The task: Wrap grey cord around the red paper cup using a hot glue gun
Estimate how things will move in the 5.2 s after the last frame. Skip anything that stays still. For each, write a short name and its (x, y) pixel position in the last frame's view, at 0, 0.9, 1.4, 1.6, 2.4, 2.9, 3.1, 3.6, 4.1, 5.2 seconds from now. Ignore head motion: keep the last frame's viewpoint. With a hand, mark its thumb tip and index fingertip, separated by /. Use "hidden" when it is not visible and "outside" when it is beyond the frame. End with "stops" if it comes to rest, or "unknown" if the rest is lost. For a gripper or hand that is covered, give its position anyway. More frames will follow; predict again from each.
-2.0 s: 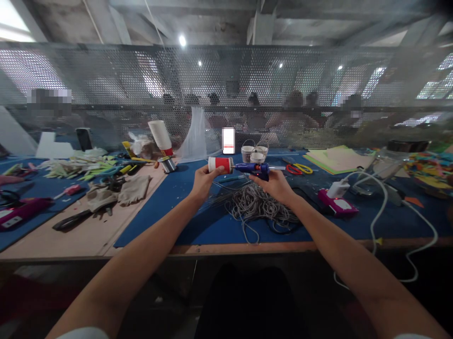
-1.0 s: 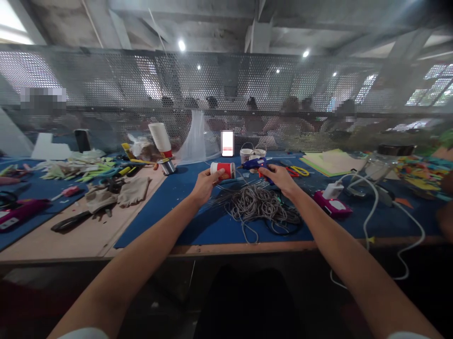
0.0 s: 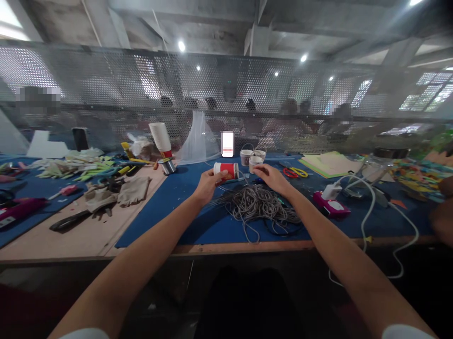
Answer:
blue hot glue gun: (269, 177) (278, 179) stops
left hand: (229, 170)/(227, 169) (234, 174)/(233, 174) (234, 175)/(234, 176) stops
right hand: (256, 171)/(254, 168) (243, 171)/(242, 172) (245, 169)/(244, 171) (245, 168)/(245, 170) stops

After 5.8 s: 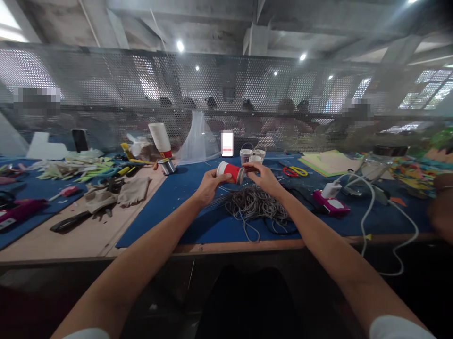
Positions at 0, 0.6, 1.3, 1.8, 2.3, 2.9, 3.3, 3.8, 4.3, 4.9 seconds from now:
red paper cup: (229, 172) (230, 177) (227, 171) (227, 172) (226, 170) (226, 168) (221, 167) stops
blue hot glue gun: hidden (279, 178) (279, 178) (268, 179) (276, 162) (253, 158) (252, 161) (257, 156) (253, 164) (252, 165)
left hand: (232, 175)/(232, 174) (234, 175)/(234, 175) (229, 172)/(229, 172) (231, 171)/(231, 171) (229, 171)/(229, 171) (229, 171)/(229, 171) (225, 167)/(223, 167) stops
right hand: (248, 174)/(243, 166) (247, 175)/(242, 171) (266, 166)/(266, 167) (272, 184)/(278, 185) (278, 163)/(278, 166) (243, 173)/(247, 170) (245, 175)/(247, 172) (253, 170)/(250, 168) (248, 171)/(247, 173) (247, 173)/(250, 176)

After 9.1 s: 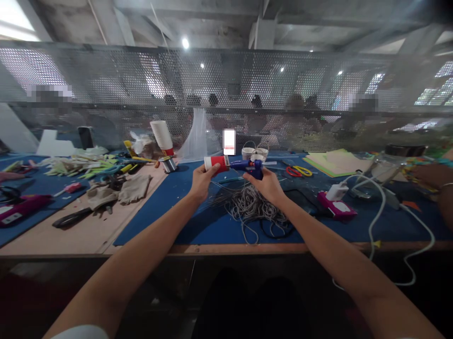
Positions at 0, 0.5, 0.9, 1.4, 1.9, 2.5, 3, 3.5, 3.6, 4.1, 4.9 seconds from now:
red paper cup: (217, 163) (220, 167) (222, 167) (224, 169) (221, 166) (227, 170) (228, 171) stops
blue hot glue gun: (249, 167) (251, 161) (262, 166) (267, 179) (284, 182) stops
left hand: (220, 164)/(219, 164) (224, 165)/(223, 166) (223, 166)/(223, 168) (226, 168)/(226, 170) (224, 167)/(224, 166) (232, 171)/(231, 171) (234, 172)/(233, 173) stops
right hand: (245, 175)/(250, 176) (253, 167)/(254, 174) (263, 169)/(269, 177) (275, 177)/(281, 178) (235, 180)/(236, 176) (243, 170)/(241, 171) (243, 168)/(243, 169) stops

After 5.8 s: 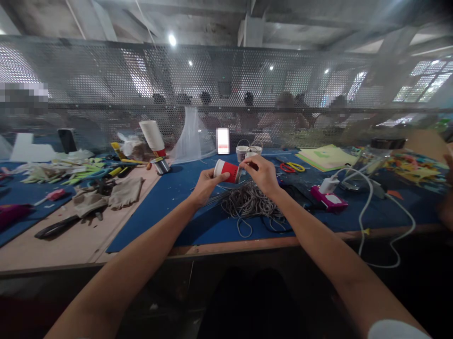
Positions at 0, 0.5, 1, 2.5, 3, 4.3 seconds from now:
red paper cup: (226, 170) (227, 171) (227, 172) (218, 164) stops
blue hot glue gun: (280, 178) (280, 178) (280, 178) (280, 178) (264, 176) (257, 153)
left hand: (230, 174)/(231, 173) (230, 175)/(231, 174) (230, 175)/(231, 174) (220, 166)/(221, 165) stops
right hand: (242, 165)/(242, 165) (242, 165)/(242, 166) (243, 165)/(243, 166) (242, 169)/(240, 173) (268, 177)/(274, 175) (253, 161)/(255, 165)

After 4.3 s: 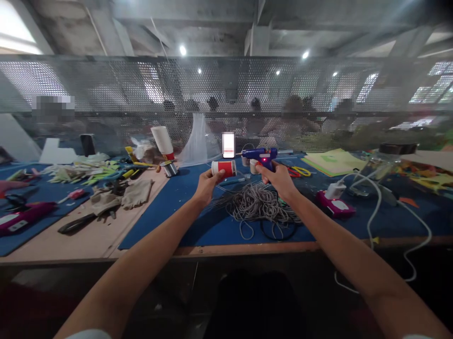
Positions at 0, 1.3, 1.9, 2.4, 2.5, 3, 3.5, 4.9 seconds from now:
blue hot glue gun: (260, 157) (253, 169) stops
right hand: (257, 165)/(259, 169) (248, 177)/(251, 175) (249, 177)/(252, 173) (249, 177)/(252, 174) (249, 178)/(253, 174) (249, 178)/(253, 175) stops

